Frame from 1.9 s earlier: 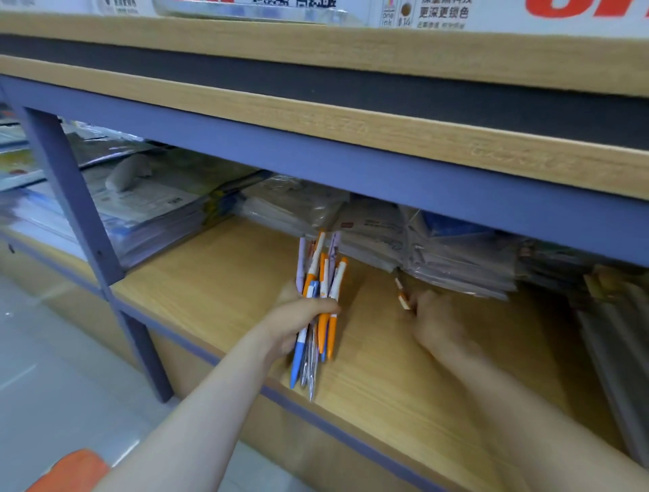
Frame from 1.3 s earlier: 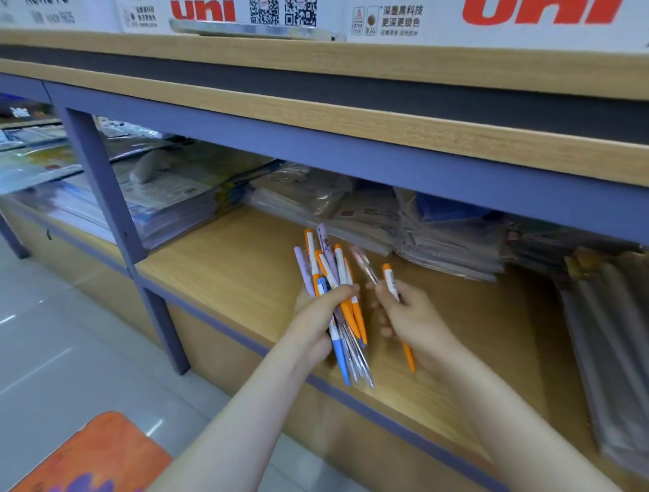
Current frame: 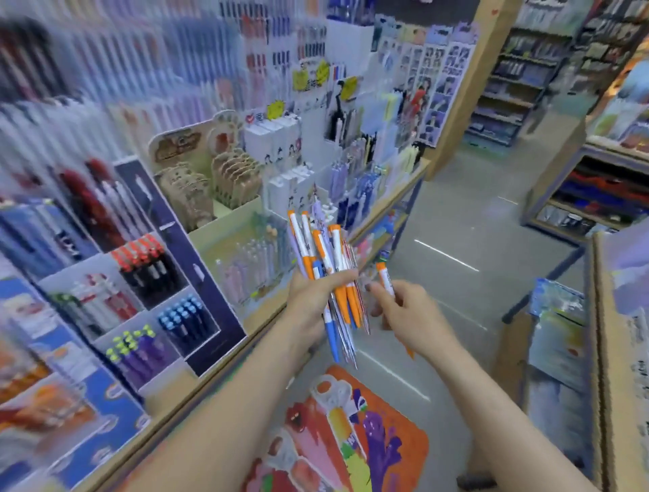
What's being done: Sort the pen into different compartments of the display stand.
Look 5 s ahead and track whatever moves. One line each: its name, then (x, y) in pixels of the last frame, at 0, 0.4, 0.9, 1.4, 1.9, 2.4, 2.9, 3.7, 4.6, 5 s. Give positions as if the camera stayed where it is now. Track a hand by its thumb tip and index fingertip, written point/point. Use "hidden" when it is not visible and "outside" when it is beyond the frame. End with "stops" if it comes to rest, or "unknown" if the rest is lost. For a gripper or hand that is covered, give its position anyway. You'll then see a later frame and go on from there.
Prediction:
bunch of assorted pens: (329, 282) (75, 446) outside outside outside outside outside outside outside outside
orange and white pen: (394, 307) (168, 401) (6, 454) (13, 434) (19, 433) (22, 431) (26, 432) (22, 434) hidden hidden
orange and white pen: (345, 276) (100, 414) outside outside outside outside outside outside outside outside
blue and white pen: (328, 312) outside outside outside outside outside outside outside outside outside
clear pen with pink tip: (357, 289) (131, 421) hidden hidden hidden hidden hidden hidden hidden hidden
left hand: (358, 277)/(340, 267) (109, 387)/(67, 392) outside outside outside outside outside outside outside outside
right hand: (370, 281)/(376, 312) (148, 380)/(136, 397) outside/(7, 441) (4, 423)/(27, 420) (5, 432)/(33, 419) (5, 431)/(37, 421) (5, 437)/(40, 422) (6, 430)/(6, 417) outside outside

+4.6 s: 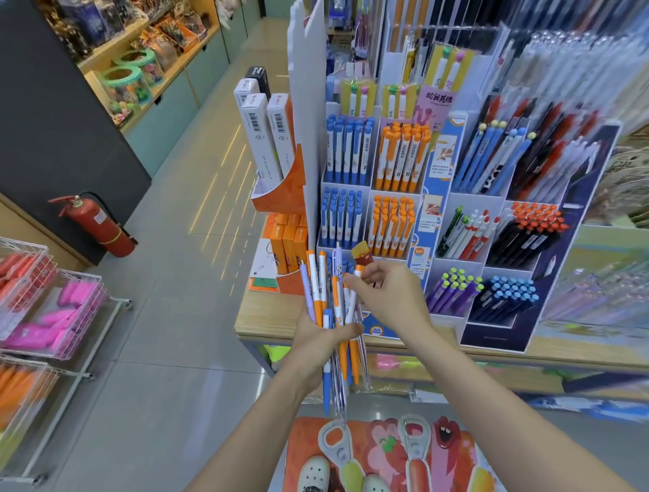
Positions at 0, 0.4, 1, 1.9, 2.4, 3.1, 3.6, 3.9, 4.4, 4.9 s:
bunch of assorted pens: (334, 321) (330, 324) (320, 319) (310, 324) (329, 322) (322, 326) (321, 329) (323, 326) (324, 320) (335, 321)
orange and white pen: (353, 317) (369, 266) (376, 283) (367, 284) hidden hidden hidden hidden hidden hidden
orange and white pen: hidden hidden (335, 321) (325, 326) (340, 320) (389, 287) (377, 286) (374, 286) (376, 283) hidden
orange and white pen: hidden hidden hidden hidden hidden (337, 326) (334, 328) (338, 329) (342, 323) (351, 321)
lavender pen: hidden hidden hidden hidden hidden (321, 291) (319, 296) (324, 292) (327, 284) (337, 286)
blue and white pen: (327, 363) (324, 366) (315, 357) (304, 364) (326, 361) (320, 360) (318, 364) (320, 364) (321, 362) (330, 363)
left hand: (366, 329)/(344, 297) (357, 332)/(343, 310) (347, 324)/(334, 299) (336, 330)/(321, 304) (358, 336)/(344, 297) (349, 328)/(329, 303) (348, 331)/(329, 306) (351, 329)/(328, 303) (356, 327)/(332, 297) (363, 331)/(346, 297)
right hand: (346, 272)/(360, 279) (379, 231)/(384, 235) (375, 276)/(384, 274) (359, 279)/(366, 292) (328, 283)/(341, 291) (392, 281)/(397, 280) (376, 281)/(384, 285) (369, 284)/(377, 283) (373, 282)/(370, 271) (348, 279)/(355, 286)

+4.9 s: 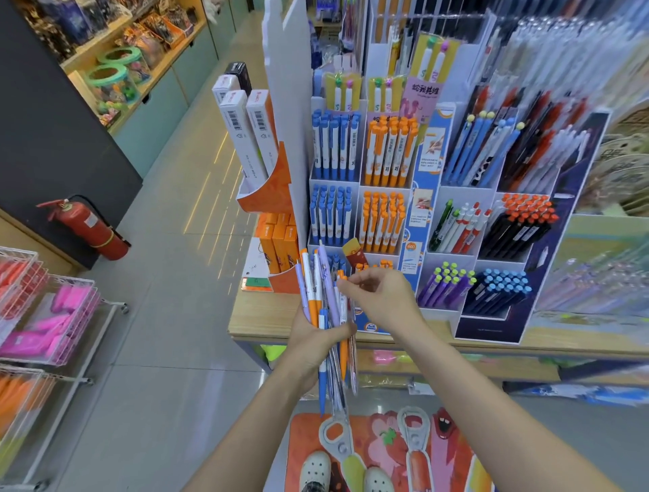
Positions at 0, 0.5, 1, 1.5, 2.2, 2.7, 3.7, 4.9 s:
orange and white pen: (343, 321) (348, 316) (392, 258) (390, 280) (372, 281) (373, 281) hidden hidden
lavender pen: (329, 285) (336, 289) (329, 284) (332, 283) (329, 285) (328, 283) (366, 215) (405, 270)
orange and white pen: hidden hidden (312, 285) (314, 282) (311, 283) (311, 283) (313, 282) (390, 285)
blue and white pen: (322, 363) (326, 365) (322, 356) (320, 349) (315, 353) (315, 358) (314, 359) (320, 347)
left hand: (356, 330)/(337, 296) (361, 336)/(348, 311) (352, 325)/(332, 291) (350, 324)/(335, 295) (347, 327)/(333, 293) (348, 328)/(331, 293) (350, 332)/(332, 293) (352, 320)/(336, 289)
right hand: (338, 278)/(345, 285) (342, 272)/(347, 281) (404, 221)/(400, 225) (391, 272)/(401, 273) (368, 279)/(376, 274) (377, 279)/(371, 269) (360, 224)/(356, 228) (394, 276)/(404, 289)

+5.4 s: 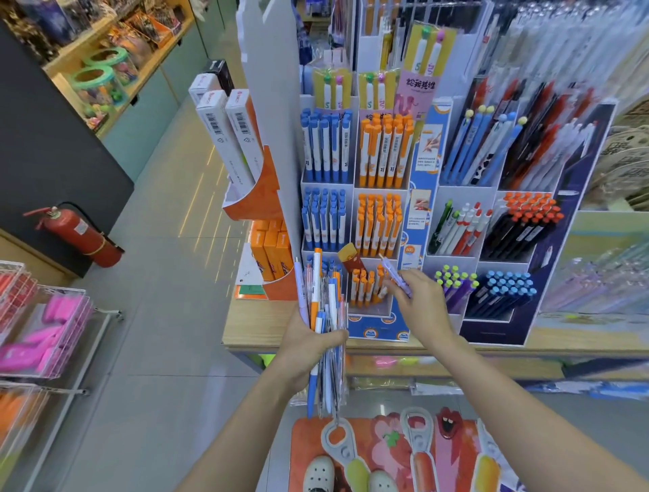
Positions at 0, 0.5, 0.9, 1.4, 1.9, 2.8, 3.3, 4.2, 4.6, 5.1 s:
lavender pen: (398, 279) (385, 279) (369, 247) (360, 235) (457, 226) (403, 282) (376, 258) (355, 253) (353, 252) (402, 217)
orange and white pen: (315, 291) (314, 289) (322, 287) (331, 288) (410, 261) (385, 288) hidden hidden hidden hidden
orange and white pen: hidden hidden hidden hidden hidden hidden hidden (345, 321) (339, 309) (358, 269)
left hand: (346, 337)/(330, 302) (344, 334)/(329, 302) (350, 335)/(334, 300) (356, 343)/(343, 304) (358, 336)/(345, 303) (351, 341)/(338, 305) (350, 337)/(337, 298) (347, 345)/(332, 307) (350, 344)/(336, 310) (343, 346)/(332, 317)
right hand: (388, 282)/(396, 291) (374, 286)/(382, 278) (348, 249)/(349, 266) (338, 240)/(338, 244) (421, 233)/(427, 232) (384, 285)/(392, 288) (356, 261)/(358, 283) (331, 270)/(347, 284) (337, 267)/(355, 282) (372, 224)/(375, 238)

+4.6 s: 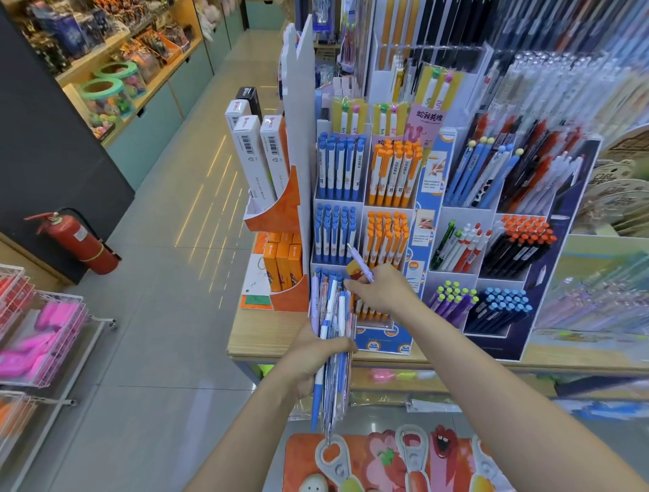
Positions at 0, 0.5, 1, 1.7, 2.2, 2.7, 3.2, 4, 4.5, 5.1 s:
bunch of assorted pens: (332, 345) (327, 348) (324, 345) (300, 356) (285, 348) (299, 353) (308, 360) (260, 344) (229, 328) (234, 325)
lavender pen: (363, 266) (410, 234) (413, 279) (388, 308) (371, 292) (346, 290) (326, 287) (335, 357) (302, 378) (315, 365)
orange and white pen: (349, 320) (367, 282) (379, 300) (365, 309) (359, 302) hidden hidden hidden hidden hidden
blue and white pen: (319, 373) (316, 381) (315, 375) (291, 388) (274, 382) (291, 388) (301, 388) (263, 369) (246, 355) (249, 354)
left hand: (360, 352)/(345, 320) (352, 355)/(341, 328) (347, 348)/(336, 322) (324, 358)/(311, 334) (307, 354)/(297, 322) (324, 355)/(310, 318) (333, 357)/(322, 332) (279, 333)/(265, 319) (253, 313)/(224, 299) (253, 306)/(229, 302)
right hand: (347, 280)/(364, 294) (381, 240)/(384, 253) (390, 279)/(389, 285) (372, 306)/(377, 321) (359, 295)/(369, 301) (313, 304)/(316, 308) (297, 305)/(308, 314) (302, 365)/(310, 372) (265, 410)/(290, 387) (277, 381)/(295, 369)

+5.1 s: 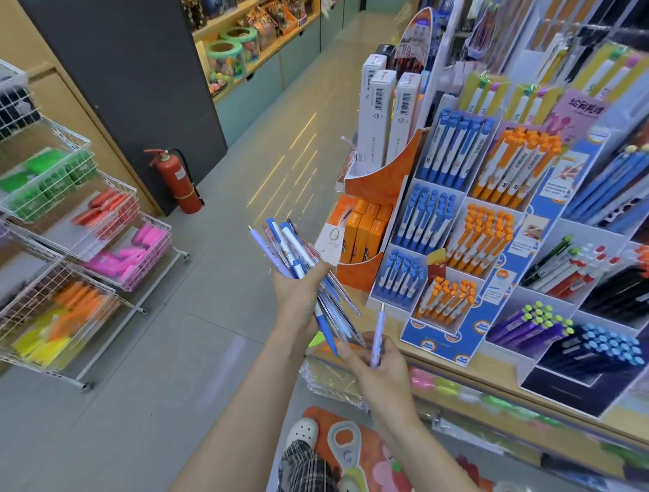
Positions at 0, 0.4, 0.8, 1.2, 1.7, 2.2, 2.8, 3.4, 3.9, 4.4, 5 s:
bunch of assorted pens: (307, 278) (316, 279) (290, 274) (338, 325) (351, 343) (366, 344) (339, 322) (327, 321) (328, 320) (332, 324) (347, 347)
lavender pen: (378, 338) (374, 339) (419, 378) (428, 345) (417, 371) (407, 298) (438, 266) (428, 273) (402, 268) (399, 274) (406, 272)
blue and white pen: (316, 307) (325, 307) (355, 342) (380, 311) (377, 335) (393, 358) (406, 274) (396, 279) (386, 275) hidden hidden
blue and white pen: hidden hidden hidden (338, 303) (356, 323) (372, 333) (344, 309) (334, 307) (334, 308) (340, 315) (369, 315)
left hand: (330, 265)/(307, 256) (338, 269)/(320, 258) (312, 265)/(295, 253) (363, 318)/(354, 301) (377, 330)/(367, 313) (395, 342)/(388, 318) (360, 316)/(354, 301) (351, 313)/(344, 297) (351, 313)/(346, 298) (358, 323)/(350, 306) (378, 351)/(375, 334)
right hand: (340, 340)/(356, 335) (335, 340)/(336, 341) (386, 378)/(384, 384) (396, 339)/(391, 344) (385, 369)/(383, 372) (387, 308)/(387, 309) (415, 262)/(419, 264) (409, 268)/(411, 277) (384, 268)/(399, 284) (378, 273)/(377, 279) (380, 273)/(382, 289)

